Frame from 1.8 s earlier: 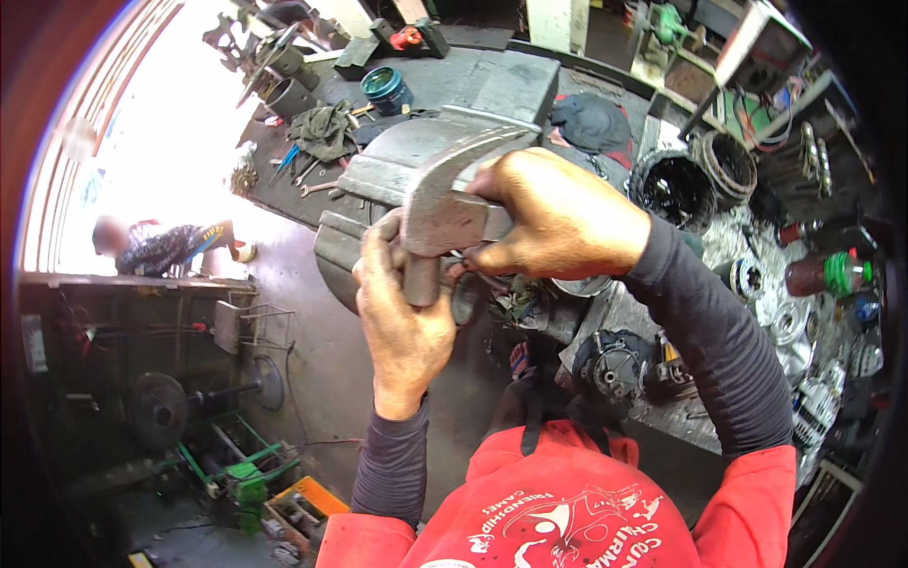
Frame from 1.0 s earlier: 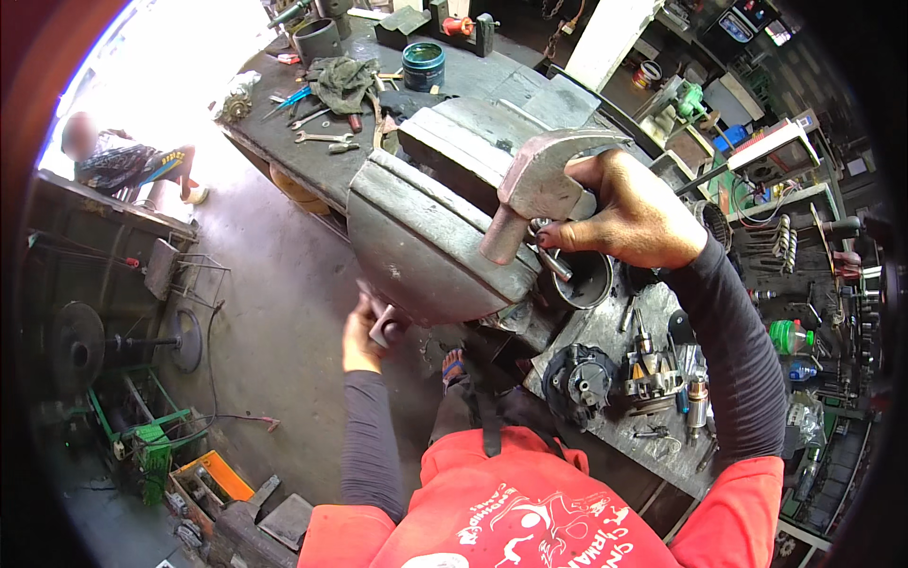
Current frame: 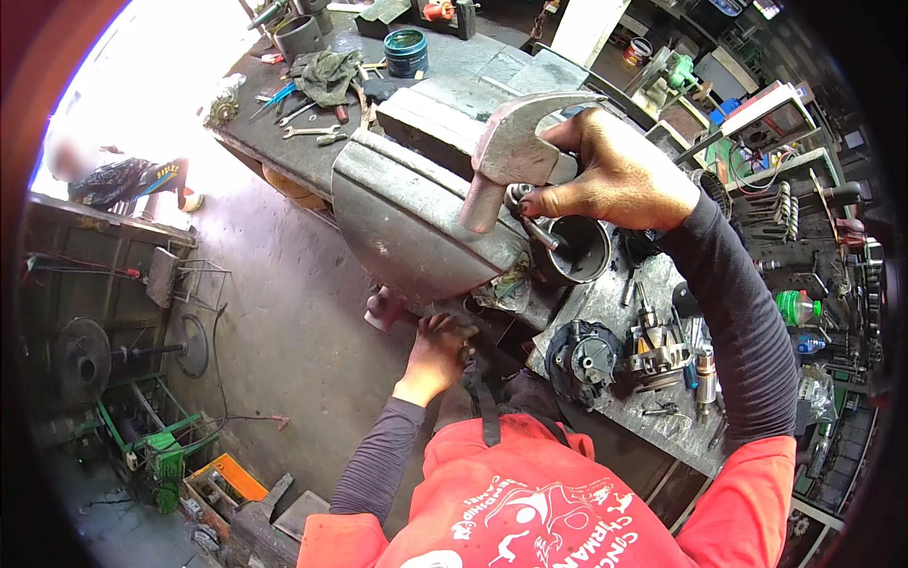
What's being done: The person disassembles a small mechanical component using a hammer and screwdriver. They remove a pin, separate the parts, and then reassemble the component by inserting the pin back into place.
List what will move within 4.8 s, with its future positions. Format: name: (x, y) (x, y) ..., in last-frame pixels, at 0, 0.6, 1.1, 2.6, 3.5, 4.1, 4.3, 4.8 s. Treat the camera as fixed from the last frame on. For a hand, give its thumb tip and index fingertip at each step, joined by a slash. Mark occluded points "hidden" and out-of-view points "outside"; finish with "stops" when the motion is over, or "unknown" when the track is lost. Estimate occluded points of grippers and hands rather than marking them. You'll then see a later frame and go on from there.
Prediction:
claw hammer with blue handle: (522, 149) (622, 106) (617, 176) (620, 164) (616, 164) (607, 172) (624, 151) (610, 179)
steel vise handle bar: (423, 324) (388, 310) stops
left hand: (470, 349)/(476, 329) (545, 282)/(482, 192) (536, 250)/(497, 183) (529, 249)/(499, 185) stops
right hand: (531, 210)/(538, 148) (583, 159)/(602, 129) (599, 212)/(585, 161) (603, 197)/(601, 155) (598, 193)/(590, 147) (592, 220)/(581, 164) (602, 196)/(598, 141) (592, 226)/(592, 197)

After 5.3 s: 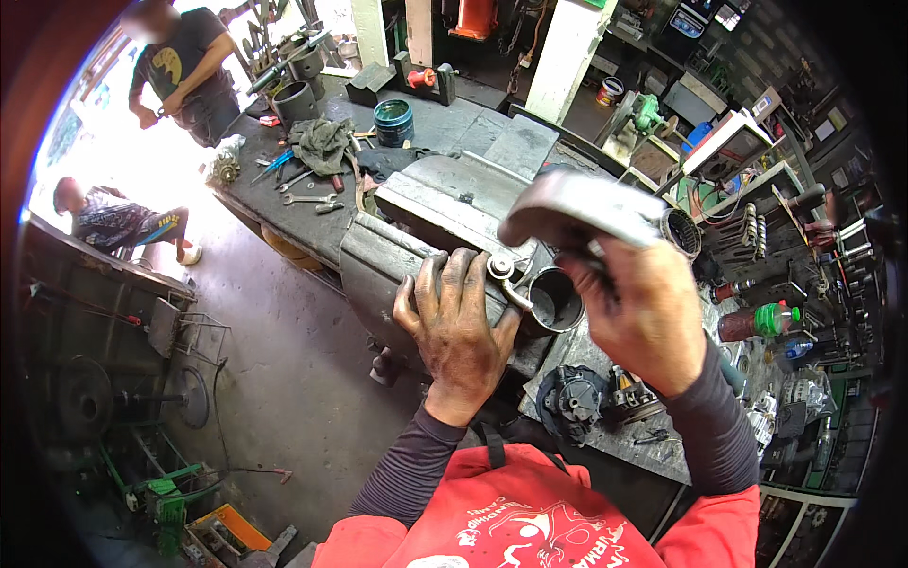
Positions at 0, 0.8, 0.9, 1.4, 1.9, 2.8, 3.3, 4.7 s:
claw hammer with blue handle: (590, 224) (589, 224) (569, 247) (599, 217) (634, 251) (725, 413) (699, 474) (724, 462)
left hand: (507, 309)/(481, 258) (508, 304)/(480, 256) (509, 307)/(482, 257) (504, 307)/(479, 258) (497, 308)/(474, 256) (504, 288)/(488, 242) (470, 260)/(449, 224) (490, 308)/(438, 244)
right hand: (577, 264)/(574, 222) (574, 261)/(568, 219) (557, 287)/(545, 240) (565, 269)/(559, 226) (563, 267)/(555, 225) (695, 428)/(713, 410) (680, 474)/(698, 456) (537, 308)/(547, 262)

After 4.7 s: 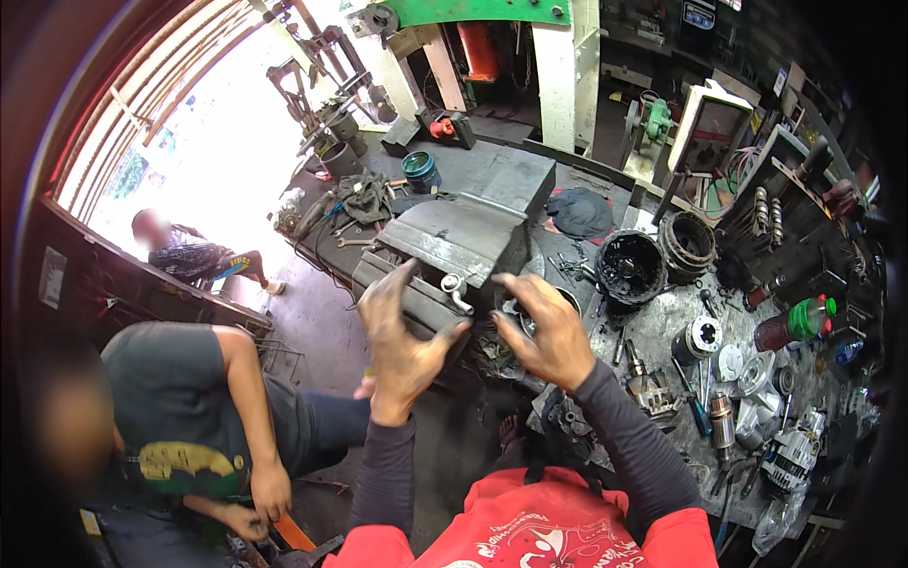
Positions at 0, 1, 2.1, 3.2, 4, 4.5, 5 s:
small metal component with lever arm: (455, 290) (453, 289) (594, 381) (609, 403) (627, 412) (644, 416) (645, 421)
steel vise handle bar: hidden (329, 331) (422, 381) stops
left hand: (463, 321)/(411, 271) (273, 361)/(277, 329) (587, 409)/(577, 351) (588, 416)/(603, 366) (619, 422)/(619, 388) (638, 429)/(636, 390) (633, 436)/(641, 400)
right hand: (498, 318)/(501, 278) (467, 280)/(469, 272) (610, 378)/(620, 361) (616, 431)/(636, 380) (628, 434)/(647, 396) (646, 437)/(649, 404) (638, 444)/(664, 412)

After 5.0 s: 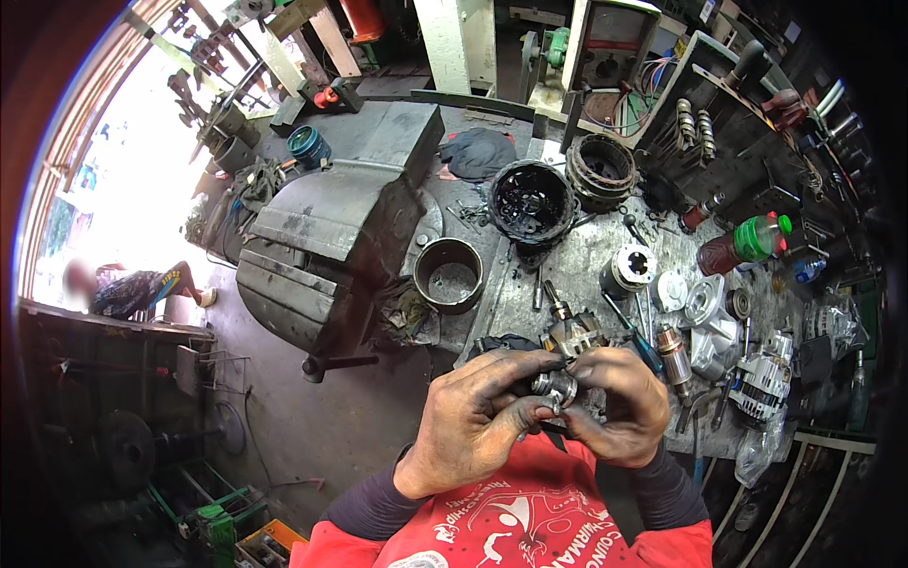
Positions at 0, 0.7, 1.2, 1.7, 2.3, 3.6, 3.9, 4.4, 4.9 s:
small metal component with lever arm: (553, 389) (563, 392) (586, 407) (603, 421) (599, 412) (319, 303) (250, 305) (260, 311) (269, 316)
left hand: (546, 404)/(549, 360) (562, 418)/(554, 360) (584, 438)/(573, 376) (578, 439)/(591, 408) (580, 444)/(579, 397) (320, 315)/(311, 287) (263, 300)/(255, 281) (286, 301)/(273, 303) (284, 310)/(271, 294)
right hand: (560, 409)/(582, 372) (568, 420)/(584, 378) (579, 428)/(611, 389) (578, 433)/(618, 405) (585, 422)/(623, 396) (706, 405)/(715, 399) (729, 415)/(734, 412) (756, 355)/(759, 351) (817, 180)/(819, 169)

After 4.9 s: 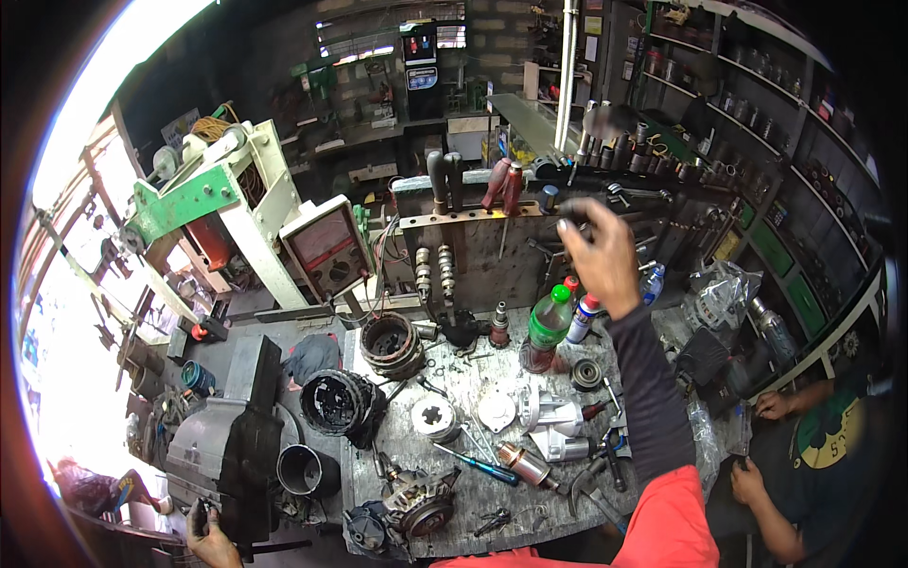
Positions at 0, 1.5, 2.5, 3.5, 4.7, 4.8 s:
small metal component with lever arm: (200, 517) (216, 511) (221, 515) stops
short screwdriver with dark blue handle: (549, 200) (446, 448) (252, 522) (248, 525) (241, 522) (240, 524)
left hand: (209, 512)/(196, 502) (226, 519)/(210, 506) (231, 531)/(202, 499) stops
right hand: (565, 226)/(566, 212) (436, 464)/(425, 428) (232, 528)/(233, 507) (232, 525)/(228, 506) (219, 526)/(219, 506) (221, 527)/(221, 506)

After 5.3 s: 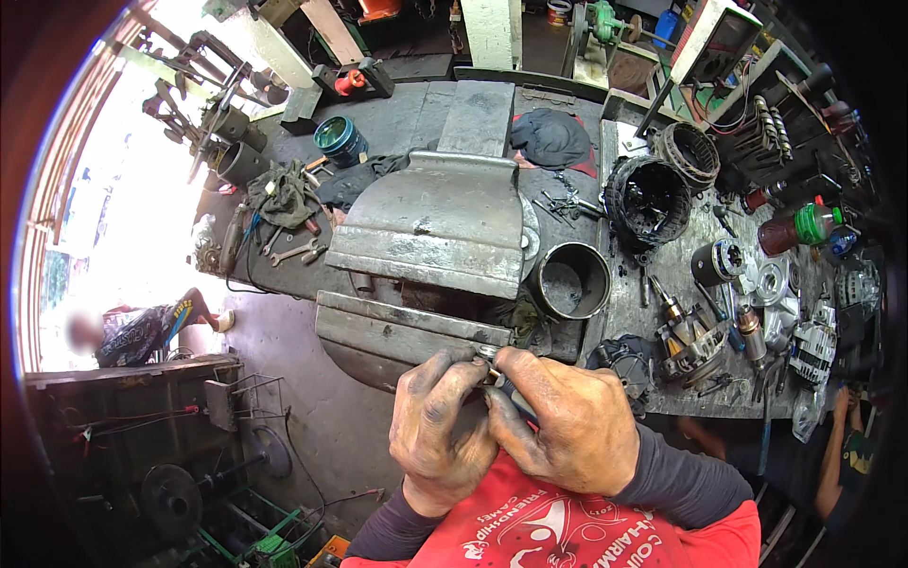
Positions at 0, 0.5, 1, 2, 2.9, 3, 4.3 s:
small metal component with lever arm: (487, 361) (477, 367) (466, 368) (460, 369) (460, 376) (460, 376) (452, 373)
short screwdriver with dark blue handle: (514, 398) (543, 370) (531, 379) (531, 388) (532, 389) (532, 388) (516, 404)
left hand: (490, 390)/(473, 364) (487, 389)/(445, 354) (485, 388)/(423, 350) (475, 397)/(402, 337) (458, 409)/(431, 348) (455, 409)/(430, 349) (447, 400)/(431, 353)
right hand: (490, 406)/(504, 364) (523, 393)/(517, 350) (511, 400)/(508, 352) (514, 402)/(509, 352) (516, 410)/(505, 363) (516, 410)/(504, 364) (502, 425)/(502, 370)

